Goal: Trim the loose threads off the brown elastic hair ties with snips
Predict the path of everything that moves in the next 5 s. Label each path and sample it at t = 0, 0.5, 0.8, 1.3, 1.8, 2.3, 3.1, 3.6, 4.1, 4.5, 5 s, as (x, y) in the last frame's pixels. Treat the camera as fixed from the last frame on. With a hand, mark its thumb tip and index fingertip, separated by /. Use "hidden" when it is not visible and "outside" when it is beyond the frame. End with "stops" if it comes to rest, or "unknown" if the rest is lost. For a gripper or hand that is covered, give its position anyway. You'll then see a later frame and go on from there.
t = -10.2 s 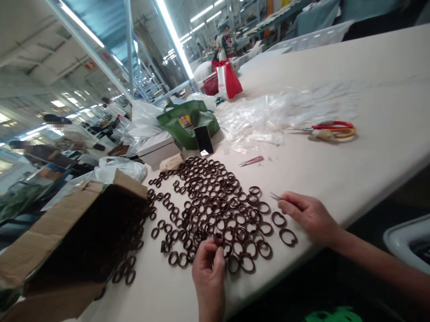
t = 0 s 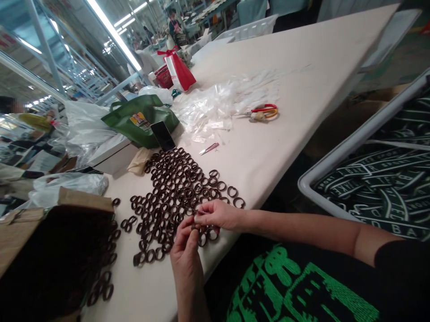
pink-handled thread snips: (201, 213) (211, 216) (209, 224) (212, 226) (209, 232) (208, 232) (212, 221) (206, 219) (186, 208) (201, 209) (204, 198)
brown elastic hair tie: (194, 224) (200, 231) (206, 236) (198, 242) (204, 243) (204, 242) (206, 232) (198, 231) (150, 212) hidden hidden
left hand: (194, 230)/(196, 230) (199, 236)/(198, 230) (205, 236)/(206, 235) (194, 238)/(196, 244) (200, 237)/(202, 239) (200, 236)/(203, 242) (207, 234)/(210, 233) (197, 234)/(198, 230) (149, 214)/(153, 211) (148, 199)/(149, 199) (144, 197)/(144, 199)
right hand: (192, 222)/(200, 223) (202, 224)/(201, 224) (202, 233)/(204, 229) (209, 228)/(222, 234) (209, 238)/(215, 241) (208, 234)/(217, 236) (207, 235)/(211, 225) (196, 227)/(203, 226) (178, 216)/(183, 217) (199, 211)/(200, 214) (201, 202)/(200, 203)

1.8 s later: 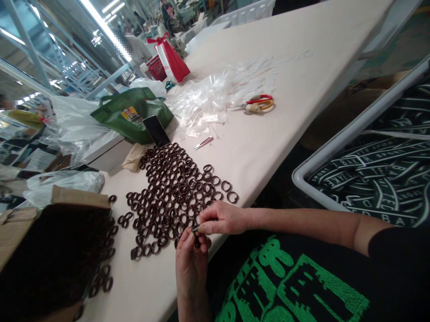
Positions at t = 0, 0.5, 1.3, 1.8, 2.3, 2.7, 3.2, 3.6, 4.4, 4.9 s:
pink-handled thread snips: (201, 226) (201, 226) (205, 216) (199, 213) (179, 203) (195, 203) (197, 193) (191, 191) (187, 210) (195, 206)
brown elastic hair tie: (196, 237) (196, 236) (199, 227) (191, 225) (145, 207) hidden hidden hidden hidden hidden
brown elastic hair tie: hidden hidden hidden hidden hidden hidden (138, 192) (131, 203) (173, 230) (187, 221)
left hand: (192, 232)/(194, 233) (192, 231)/(196, 236) (200, 228)/(203, 227) (189, 228)/(192, 224) (143, 209)/(148, 207) (144, 195)/(145, 195) (140, 193)/(140, 195) (127, 204)/(131, 205) (168, 234)/(175, 233) (193, 228)/(190, 229)
right hand: (200, 232)/(207, 235) (200, 228)/(210, 230) (199, 229)/(203, 219) (189, 222)/(197, 220) (170, 211)/(177, 212) (192, 206)/(194, 209) (194, 197)/(194, 198) (189, 193)/(187, 195) (175, 223)/(176, 222) (189, 215)/(184, 215)

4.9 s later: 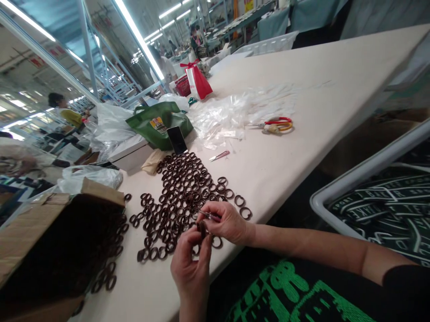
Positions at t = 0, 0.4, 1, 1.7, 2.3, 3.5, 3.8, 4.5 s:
pink-handled thread snips: (210, 216) (207, 220) (214, 220) (212, 219) (213, 227) (214, 221) (211, 227) (216, 227)
brown elastic hair tie: (202, 229) (201, 228) (207, 239) (197, 241) (202, 238) (198, 240) (196, 239) (208, 240)
left hand: (207, 237)/(204, 237) (199, 236)/(197, 225) (201, 238)/(204, 236) (194, 240)/(192, 238) (198, 239)/(197, 236) (196, 240)/(194, 243) (198, 241)/(195, 245) (205, 241)/(205, 238)
right hand: (204, 223)/(199, 222) (209, 226)/(205, 226) (212, 231)/(210, 231) (210, 225)/(215, 227) (211, 233)/(216, 230) (212, 226)/(219, 230) (211, 233)/(216, 233) (208, 234)/(214, 237)

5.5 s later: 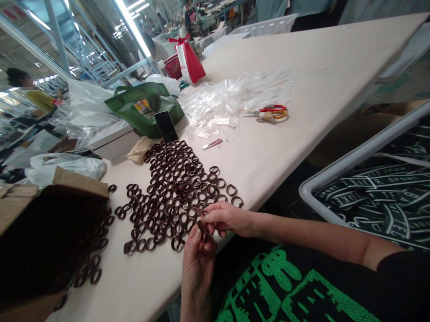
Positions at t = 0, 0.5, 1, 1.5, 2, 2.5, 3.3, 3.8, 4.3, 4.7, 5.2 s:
pink-handled thread snips: (205, 213) (210, 219) (211, 220) (214, 221) (214, 218) (215, 223) (210, 225) stops
left hand: (200, 228)/(203, 222) (198, 230)/(198, 232) (203, 232)/(203, 235) (204, 234)/(203, 241) (204, 232)/(205, 234) (205, 234)/(202, 237) (203, 232)/(201, 230) stops
right hand: (203, 222)/(206, 227) (208, 224)/(212, 226) (210, 227)/(215, 226) (213, 227)/(218, 225) (212, 223)/(219, 220) (217, 227)/(224, 229) (210, 227)/(214, 234) (209, 229)/(213, 235) (209, 230)/(212, 237) (211, 228)/(215, 236) (210, 229)/(216, 236)

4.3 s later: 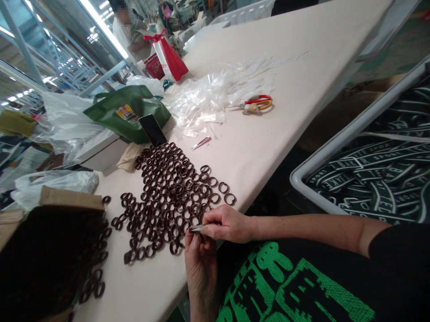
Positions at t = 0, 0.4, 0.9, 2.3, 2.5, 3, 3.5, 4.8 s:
pink-handled thread snips: (200, 228) (201, 227) (203, 227) (213, 216) (216, 219) (207, 221) hidden (173, 192)
brown elastic hair tie: (195, 233) (195, 231) (196, 232) (212, 231) (212, 233) (199, 233) hidden hidden
left hand: (195, 232)/(195, 229) (198, 231)/(196, 228) (199, 232)/(197, 230) (209, 232)/(210, 232) (210, 237)/(214, 233) (205, 235)/(201, 227) (134, 218)/(137, 215) (166, 204)/(168, 206)
right hand: (201, 232)/(206, 238) (203, 230)/(209, 236) (202, 231)/(210, 236) (205, 228)/(216, 223) (211, 232)/(219, 228) (210, 223)/(207, 225) unknown

